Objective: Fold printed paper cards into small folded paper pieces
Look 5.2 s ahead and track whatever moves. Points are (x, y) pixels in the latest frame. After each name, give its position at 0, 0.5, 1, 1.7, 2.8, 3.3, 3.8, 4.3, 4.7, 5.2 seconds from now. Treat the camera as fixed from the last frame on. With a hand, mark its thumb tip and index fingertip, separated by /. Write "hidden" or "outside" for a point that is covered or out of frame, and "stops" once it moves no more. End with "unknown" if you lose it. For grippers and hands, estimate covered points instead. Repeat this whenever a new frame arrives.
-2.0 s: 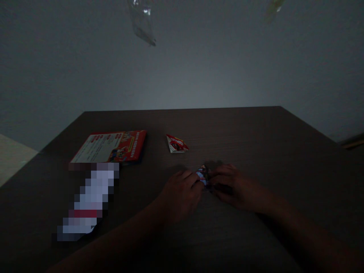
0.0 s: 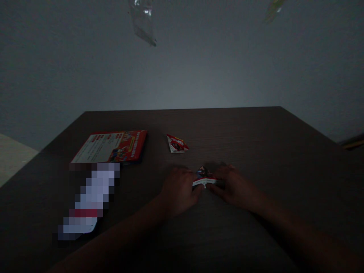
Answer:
left hand: (202, 187)/(198, 186) (202, 185)/(194, 185) (201, 185)/(195, 182) (201, 184)/(188, 183) (191, 184)/(180, 184) (186, 184)/(179, 187) (182, 185)/(176, 187) (192, 185)/(196, 180) (203, 188)/(203, 181) (203, 188)/(202, 180)
right hand: (210, 186)/(208, 184) (209, 186)/(206, 184) (209, 185)/(207, 185) (209, 184)/(208, 178) (216, 185)/(217, 177) (223, 186)/(224, 179) (228, 187)/(226, 180) (228, 187)/(225, 178) (226, 187)/(223, 177) (226, 187)/(222, 179)

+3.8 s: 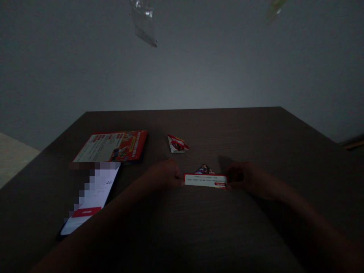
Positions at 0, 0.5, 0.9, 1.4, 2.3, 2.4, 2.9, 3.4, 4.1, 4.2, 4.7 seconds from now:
printed paper folded into a hat shape with blue and white flaps: (205, 178) (206, 179) (206, 178) (206, 179) (208, 182) (208, 182) (209, 185) (209, 185) (210, 185) (210, 184) (207, 182)
left hand: (182, 185)/(177, 187) (193, 184)/(197, 180) (203, 188)/(203, 181) (203, 188)/(203, 180) (204, 192)/(206, 177) (204, 192)/(205, 177) (206, 194)/(208, 177) (207, 193)/(210, 178) (203, 190)/(210, 178) (202, 190)/(208, 177) (202, 189)/(206, 177)
right hand: (229, 186)/(226, 180) (229, 186)/(225, 177) (226, 186)/(224, 176) (227, 186)/(222, 179) (225, 179)/(221, 174) (225, 179)/(220, 175) (220, 180)/(221, 175) (220, 186)/(218, 182) (220, 181)/(219, 174) (221, 182)/(220, 175) (219, 191)/(217, 184)

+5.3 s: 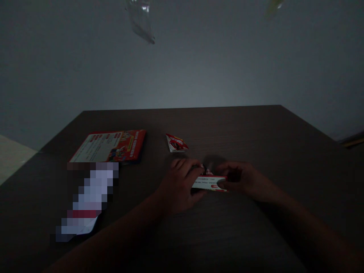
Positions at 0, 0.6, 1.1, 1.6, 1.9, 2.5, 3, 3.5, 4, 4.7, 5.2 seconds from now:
left hand: (205, 190)/(205, 172) (198, 183)/(201, 166) (202, 186)/(202, 185) (194, 195)/(199, 190) (191, 195)/(199, 192) (195, 188)/(198, 188) (193, 186)/(193, 170) (192, 186)/(189, 169) (192, 185)/(190, 180) (193, 173)/(190, 171) (196, 178)/(195, 174)
right hand: (220, 186)/(216, 175) (223, 180)/(218, 177) (219, 187)/(212, 185) (225, 187)/(213, 184) (210, 195)/(205, 190) (207, 195)/(201, 195) (207, 196)/(199, 192) (205, 198)/(195, 191) (203, 203)/(196, 194) (201, 195)/(196, 177) (200, 193)/(195, 177)

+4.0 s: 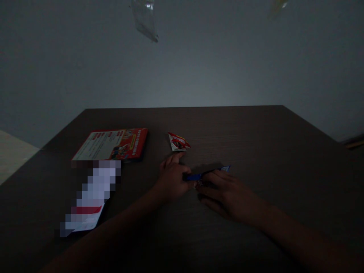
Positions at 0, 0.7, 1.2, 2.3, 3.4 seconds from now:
left hand: (194, 184)/(191, 179) (194, 172)/(191, 170) (197, 177)/(196, 173) (193, 185)/(198, 177) (200, 190)/(199, 184)
right hand: (204, 202)/(198, 193) (202, 194)/(198, 176) (201, 192)/(196, 176) (202, 193)/(198, 179) (218, 176)/(211, 162)

